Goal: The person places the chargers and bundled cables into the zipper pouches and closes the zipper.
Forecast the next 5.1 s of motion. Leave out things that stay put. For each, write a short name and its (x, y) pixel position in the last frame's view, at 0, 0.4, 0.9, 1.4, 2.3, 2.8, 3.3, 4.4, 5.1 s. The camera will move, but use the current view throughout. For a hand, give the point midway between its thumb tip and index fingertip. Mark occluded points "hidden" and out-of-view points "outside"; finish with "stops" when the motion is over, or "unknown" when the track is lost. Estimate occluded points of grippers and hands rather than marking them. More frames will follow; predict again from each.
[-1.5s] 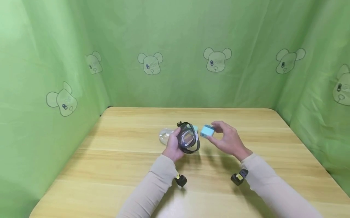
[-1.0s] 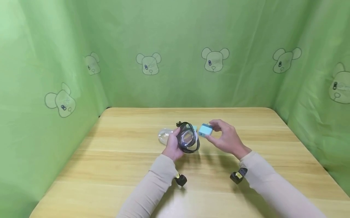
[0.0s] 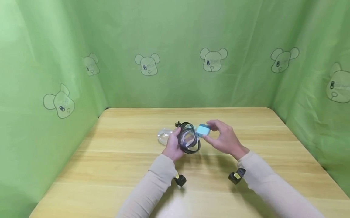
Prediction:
light blue charger: (203, 130) (203, 130) (203, 130) (200, 131) (196, 134) (193, 135) stops
right hand: (213, 130) (213, 130) (213, 130) (210, 131) (207, 131) stops

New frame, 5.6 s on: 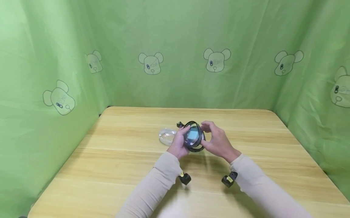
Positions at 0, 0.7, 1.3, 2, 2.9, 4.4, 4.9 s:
clear zipper pouch with black trim: (194, 137) (194, 137) (193, 135) (194, 134) (194, 132) (193, 126) (195, 125)
light blue charger: (193, 135) (193, 135) (192, 134) (193, 131) (193, 129) (191, 124) (193, 123)
right hand: (208, 131) (211, 129) (210, 127) (212, 124) (217, 125) (211, 130) (206, 132)

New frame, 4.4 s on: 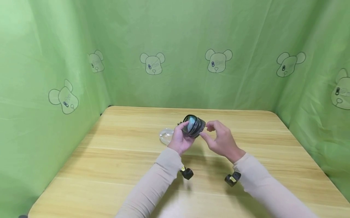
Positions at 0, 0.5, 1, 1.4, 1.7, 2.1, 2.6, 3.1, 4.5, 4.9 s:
left hand: (199, 122) (202, 121) (202, 120) (200, 117) (197, 116) (189, 117) (190, 120) (190, 119) (194, 117) (194, 120)
right hand: (212, 130) (207, 133) (209, 131) (215, 126) (219, 125) stops

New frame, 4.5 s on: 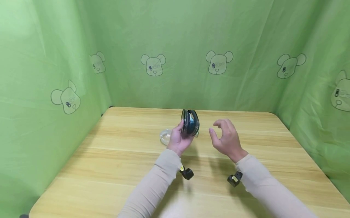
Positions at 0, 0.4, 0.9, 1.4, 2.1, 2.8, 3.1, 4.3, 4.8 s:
left hand: (194, 118) (194, 120) (193, 119) (192, 118) (194, 117) (196, 117) (196, 117) (196, 117) (201, 120)
right hand: (220, 127) (220, 126) (218, 128) (213, 131) (210, 132) (209, 131) (210, 129) (209, 132) (209, 134)

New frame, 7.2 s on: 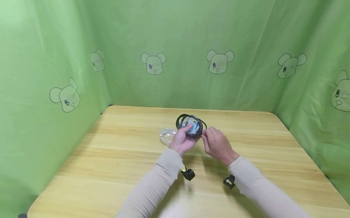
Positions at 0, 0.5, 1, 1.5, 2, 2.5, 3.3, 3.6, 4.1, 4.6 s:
right hand: (212, 135) (213, 135) (214, 135) (214, 134) (215, 134) (216, 133) (217, 130) stops

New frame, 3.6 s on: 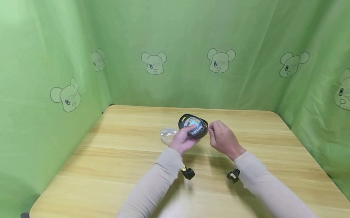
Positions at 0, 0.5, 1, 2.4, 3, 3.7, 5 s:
left hand: (205, 124) (206, 125) (206, 125) (196, 121) (196, 120) (197, 120) (199, 122)
right hand: (218, 129) (219, 129) (219, 129) (213, 133) (210, 133) (210, 133) (212, 137)

